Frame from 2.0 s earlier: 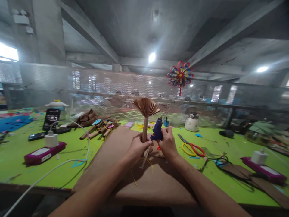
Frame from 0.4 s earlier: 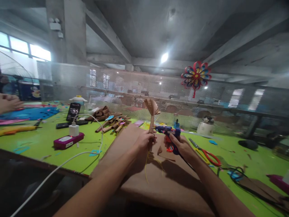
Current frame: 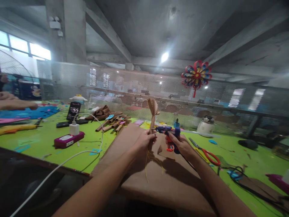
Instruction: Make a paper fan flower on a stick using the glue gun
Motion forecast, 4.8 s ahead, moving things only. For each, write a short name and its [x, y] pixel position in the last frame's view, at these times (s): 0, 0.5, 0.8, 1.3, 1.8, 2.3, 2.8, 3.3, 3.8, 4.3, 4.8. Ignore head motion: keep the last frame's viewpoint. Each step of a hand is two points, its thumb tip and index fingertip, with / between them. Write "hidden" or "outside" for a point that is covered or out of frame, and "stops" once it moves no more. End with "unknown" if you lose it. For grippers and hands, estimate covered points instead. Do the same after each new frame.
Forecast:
brown paper fan flower on a stick: [153, 119] [155, 120] [154, 120] [154, 119] [155, 120] [154, 119] [151, 114] [142, 113] [144, 116] stops
blue glue gun: [170, 131] [171, 132] [171, 132] [172, 131] [173, 132] [174, 132] [180, 139] [170, 141] [174, 146] stops
left hand: [159, 136]/[156, 134] [158, 137]/[157, 135] [157, 137]/[158, 135] [157, 137]/[156, 134] [158, 136]/[157, 134] [156, 135]/[156, 132] [151, 128]/[154, 126] [144, 124]/[144, 124] [145, 126]/[146, 126] stops
right hand: [170, 134]/[167, 141] [169, 134]/[169, 142] [169, 135]/[171, 146] [169, 135]/[172, 147] [169, 134]/[172, 145] [170, 135]/[170, 137] [182, 145]/[182, 144] [174, 142]/[167, 138] [160, 141]/[157, 142] [165, 142]/[163, 144] [149, 147]/[145, 144]

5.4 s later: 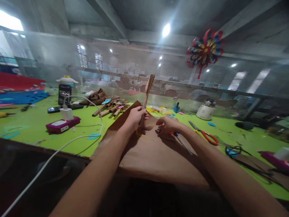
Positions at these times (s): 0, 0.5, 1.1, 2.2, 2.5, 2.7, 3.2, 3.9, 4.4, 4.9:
brown paper fan flower on a stick: [146, 99] [147, 101] [146, 100] [159, 106] [156, 104] [154, 100] [152, 97] [155, 101] [152, 100] [155, 102]
small pleated brown paper leaf: hidden [159, 131] [150, 125] [157, 119] [158, 117] [162, 113] [158, 113] [159, 115] [158, 113] [162, 113]
left hand: [147, 111]/[148, 110] [148, 112]/[148, 112] [147, 112]/[148, 110] [155, 120]/[156, 119] [156, 120]/[156, 117] [155, 117]/[155, 113] [155, 115]/[154, 111] [157, 118]/[156, 113] [155, 117]/[154, 114] unknown
right hand: [162, 128]/[158, 125] [162, 132]/[157, 134] [153, 129]/[149, 128] [160, 122]/[156, 123] [160, 120]/[158, 114] [164, 117]/[162, 107] [163, 110]/[161, 113] [164, 116]/[162, 114] [162, 112]/[164, 114] [161, 118]/[162, 116]

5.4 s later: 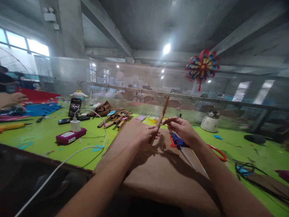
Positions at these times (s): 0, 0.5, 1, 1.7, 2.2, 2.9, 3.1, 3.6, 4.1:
brown paper fan flower on a stick: [162, 116] [164, 117] [165, 119] [169, 119] stops
left hand: [160, 129]/[161, 130] [162, 131]/[162, 130] [163, 132]/[163, 133] [161, 129]/[161, 137] [163, 132]/[162, 138] [163, 132]/[161, 138] [163, 132]/[160, 138] [162, 132]/[161, 138] [161, 133]/[161, 135]
right hand: [170, 123]/[167, 122] [169, 124]/[166, 125] [169, 125]/[166, 125] [168, 127]/[165, 128] stops

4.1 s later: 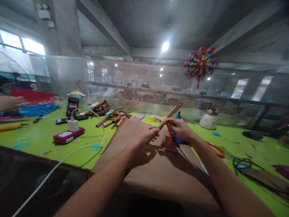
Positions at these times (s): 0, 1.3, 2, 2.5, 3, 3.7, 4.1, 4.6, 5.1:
brown paper fan flower on a stick: [168, 118] [164, 113] [167, 113] [167, 114] [168, 116] [167, 116] [166, 116] [166, 117] [155, 111]
small pleated brown paper leaf: hidden [156, 114] [156, 115] [156, 116] [158, 117] [158, 119] [157, 118] [158, 121] [149, 115]
left hand: [160, 132]/[160, 133] [156, 127]/[159, 128] [158, 128]/[165, 130] [158, 127]/[166, 131] [158, 125]/[160, 128] [164, 133]/[164, 134] [165, 133]/[165, 132] [167, 133]/[167, 136] [157, 123]/[158, 127]
right hand: [166, 126]/[163, 126] [167, 119]/[169, 126] [165, 121]/[162, 123] [164, 121]/[162, 124] [165, 121]/[166, 125] [164, 123]/[165, 126] [164, 123]/[165, 127] [164, 125]/[166, 129] [163, 129]/[164, 131]

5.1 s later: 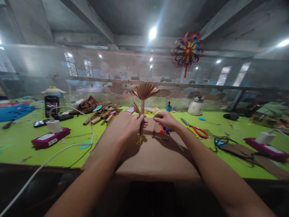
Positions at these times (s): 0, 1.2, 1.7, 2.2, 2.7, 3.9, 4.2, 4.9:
blue glue gun: [166, 129] [171, 121] [166, 114] stops
left hand: [145, 115]/[147, 118] [146, 118]/[146, 120] [147, 119]/[145, 119] stops
right hand: [152, 121]/[153, 122] [174, 127]/[171, 124] [169, 116]/[164, 121] [167, 117]/[163, 122] [167, 117]/[166, 125] [166, 116]/[168, 126] stops

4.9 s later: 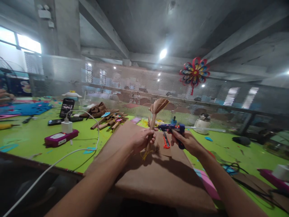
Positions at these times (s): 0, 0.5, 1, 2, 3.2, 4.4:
brown paper fan flower on a stick: [154, 117] [154, 117] [153, 117] [152, 116] [163, 126] [165, 129]
blue glue gun: [173, 129] [173, 129] [176, 127] [169, 140] hidden hidden
small pleated brown paper leaf: [149, 122] [149, 122] [148, 121] [146, 120] [155, 126] hidden
small pleated brown paper leaf: [158, 148] [158, 148] [158, 148] [158, 148] [163, 134] [163, 136]
left hand: [155, 132]/[157, 132] [155, 132]/[157, 132] [154, 131]/[155, 131] [152, 132]/[152, 133] [159, 142]/[158, 144] unknown
right hand: [173, 132]/[174, 142] [173, 132]/[175, 142] [175, 130]/[176, 142] [167, 144]/[162, 141] [164, 136]/[161, 137] [164, 137]/[161, 139]

